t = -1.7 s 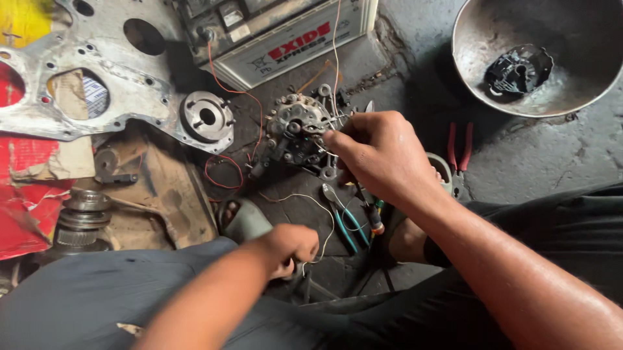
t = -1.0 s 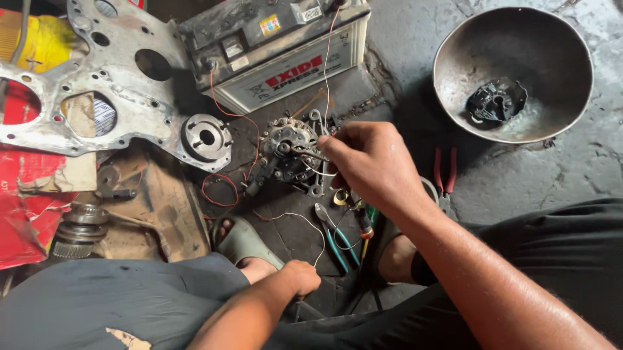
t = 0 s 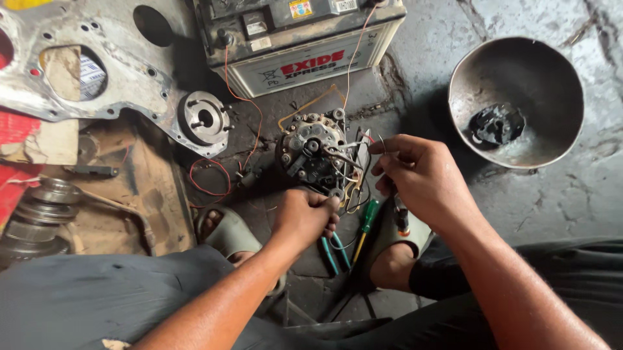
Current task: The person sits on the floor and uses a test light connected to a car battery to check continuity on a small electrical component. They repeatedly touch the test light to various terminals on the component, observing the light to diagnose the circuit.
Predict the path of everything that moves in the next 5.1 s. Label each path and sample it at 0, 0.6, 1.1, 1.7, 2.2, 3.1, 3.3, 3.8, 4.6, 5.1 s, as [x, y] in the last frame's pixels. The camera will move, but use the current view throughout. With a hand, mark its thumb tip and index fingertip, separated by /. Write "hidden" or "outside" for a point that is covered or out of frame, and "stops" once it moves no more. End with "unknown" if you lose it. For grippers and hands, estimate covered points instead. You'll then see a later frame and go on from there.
test light bulb with black lead: [401, 219] [376, 244] [374, 246] [381, 251] [374, 254] [372, 254] [378, 260] [388, 259] [403, 231] [401, 238]
thin white test wire: [272, 208] [268, 207] [273, 205] [274, 207] [273, 205] [275, 205] [275, 206] [275, 213] [284, 216] [289, 217]
left hand: [337, 199]/[337, 210] [344, 197]/[338, 224] [344, 198]/[340, 221] [343, 197]/[340, 222] [343, 198]/[339, 223] [344, 197]/[341, 221] [342, 198]/[340, 221] [350, 214]/[342, 233] [348, 228]/[344, 226] [329, 261]/[331, 252]
right hand: [383, 160]/[372, 157] [355, 181]/[355, 196] [355, 177]/[353, 199] [357, 172]/[357, 203] [359, 177]/[353, 197] [359, 175]/[356, 183] [359, 169]/[356, 189] [357, 172]/[356, 189] [397, 179]/[388, 168] [387, 181]/[382, 178]

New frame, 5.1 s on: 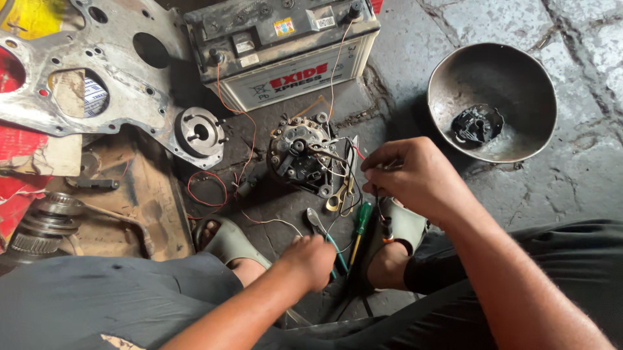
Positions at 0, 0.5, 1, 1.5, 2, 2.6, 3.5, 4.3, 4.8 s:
test light bulb with black lead: [386, 228] [360, 237] [350, 236] [351, 238] [350, 241] [342, 248] hidden hidden hidden
left hand: [325, 264]/[326, 255] [356, 192]/[351, 184] [348, 189]/[346, 175] [347, 184]/[348, 174] [347, 182]/[350, 177] [346, 180]/[350, 182] [351, 184]/[357, 180] [348, 183]/[355, 181] [347, 186]/[353, 183]
right hand: [369, 176]/[365, 174] [352, 184]/[349, 183] [347, 170]/[343, 158] [350, 176]/[348, 171] [354, 180]/[353, 171] [359, 183]/[337, 167] [354, 175]/[349, 169] [362, 186]/[334, 172] [350, 175]/[343, 173]

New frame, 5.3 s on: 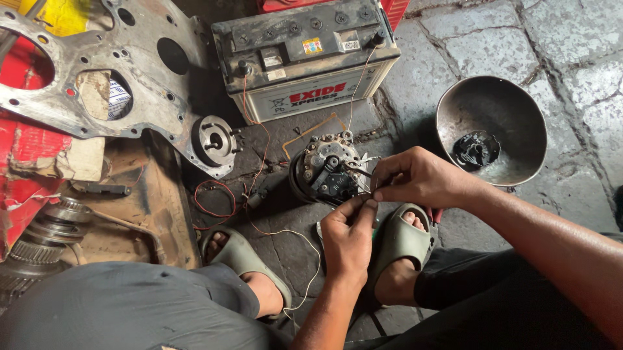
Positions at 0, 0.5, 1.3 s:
left hand: [374, 202]/[381, 200] [372, 206]/[370, 199] [352, 207]/[357, 197]

